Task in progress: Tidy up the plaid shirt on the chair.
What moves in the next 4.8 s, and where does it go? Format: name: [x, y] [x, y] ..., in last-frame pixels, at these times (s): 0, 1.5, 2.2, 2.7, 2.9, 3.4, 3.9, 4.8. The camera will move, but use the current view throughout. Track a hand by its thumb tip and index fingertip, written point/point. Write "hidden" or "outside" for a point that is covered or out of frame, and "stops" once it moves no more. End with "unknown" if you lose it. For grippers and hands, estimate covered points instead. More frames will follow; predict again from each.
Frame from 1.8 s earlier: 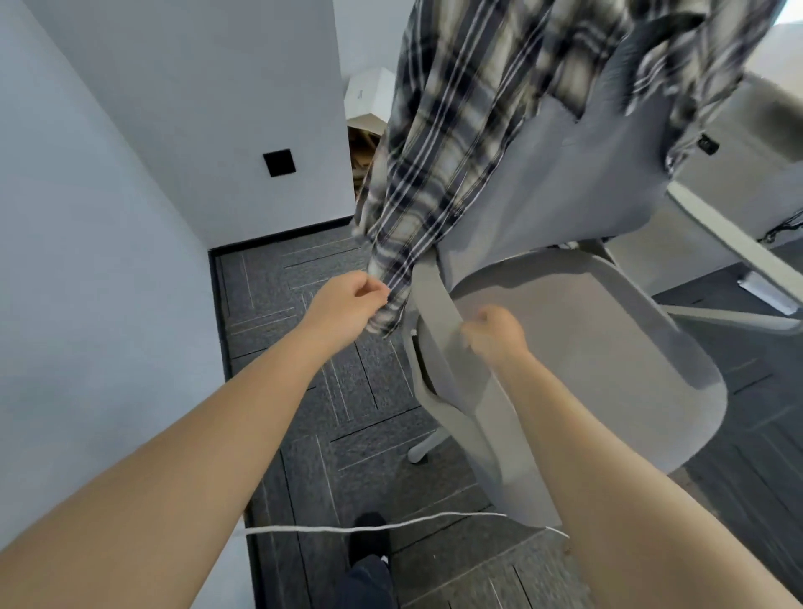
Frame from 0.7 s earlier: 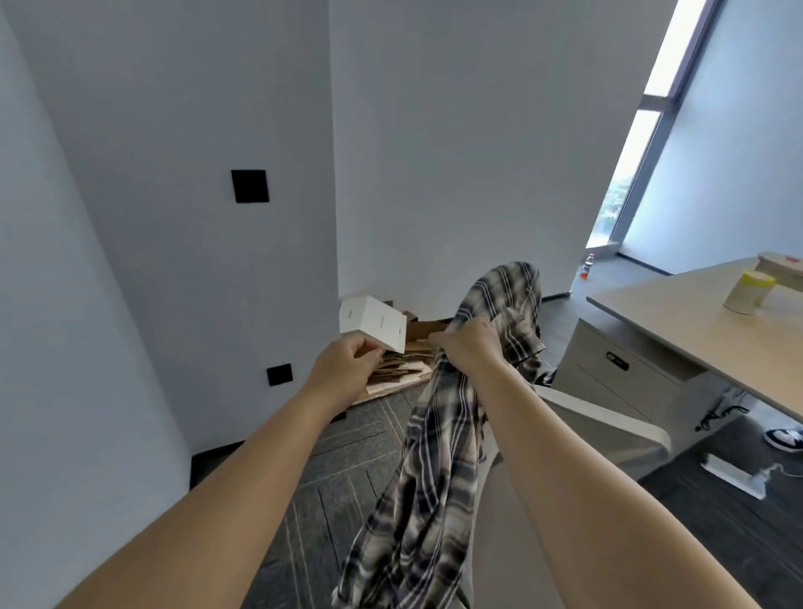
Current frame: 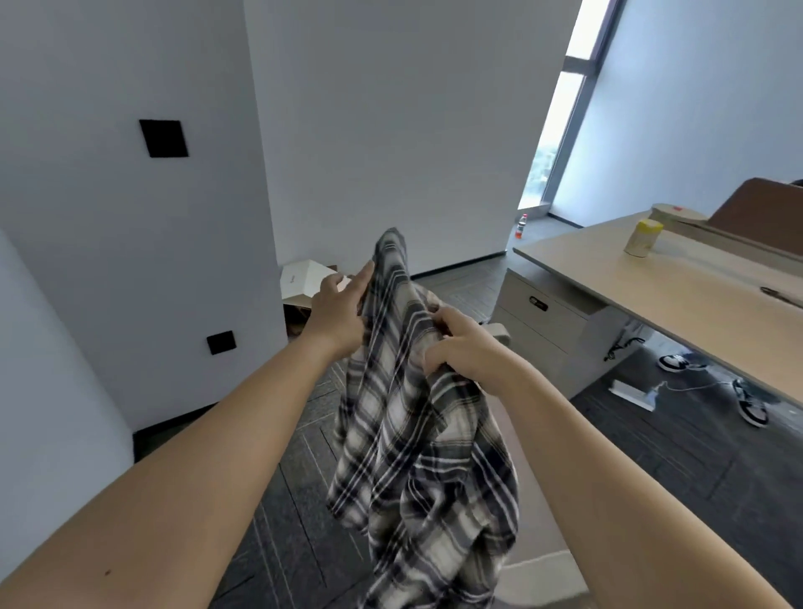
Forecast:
black and white plaid shirt: [420, 427] [634, 567] [712, 527] [793, 493] outside outside outside outside
grey office chair draped with a shirt: [464, 477] [567, 567] [630, 563] [682, 539] [701, 522] [712, 473] [710, 440] [727, 447]
left hand: [356, 317]/[370, 258] [596, 422]/[583, 366] [743, 442]/[720, 377] outside/[781, 358] outside/[800, 346] outside outside/[796, 288] outside
right hand: [423, 364]/[417, 332] [675, 474]/[756, 485] outside outside outside outside outside outside

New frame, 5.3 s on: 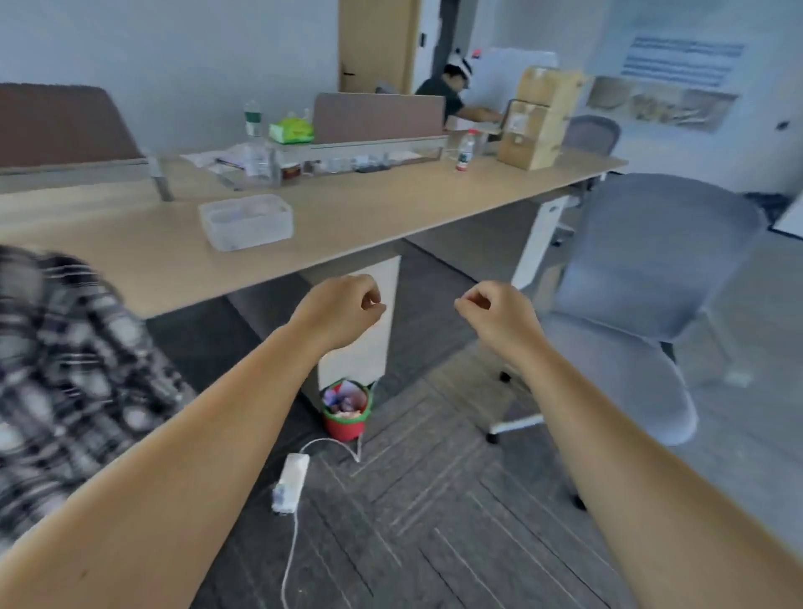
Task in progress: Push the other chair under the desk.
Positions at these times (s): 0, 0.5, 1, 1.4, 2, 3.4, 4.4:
grey mesh office chair: [634, 314] [634, 314] [634, 314] [634, 314] [634, 314] [630, 296] [656, 324]
left hand: [384, 299]/[377, 300] [654, 306]/[643, 311] [743, 268]/[732, 272] [796, 263]/[785, 269] outside [740, 207]/[736, 203] [796, 233]/[791, 234]
right hand: [455, 295]/[458, 310] [733, 338]/[728, 353] outside outside outside [747, 207]/[745, 212] [768, 228]/[754, 211]

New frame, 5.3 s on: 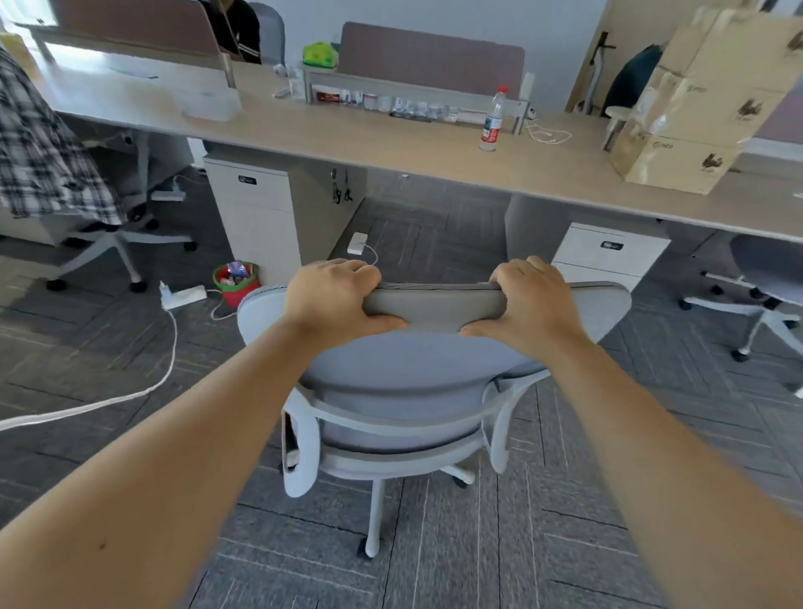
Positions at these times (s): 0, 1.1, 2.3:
grey mesh office chair: [408, 370] [443, 326] [424, 233]
left hand: [402, 317]/[356, 304] [421, 240]/[393, 217] [410, 138]/[394, 126]
right hand: [457, 328]/[492, 287] [493, 258]/[519, 234] [453, 145]/[469, 135]

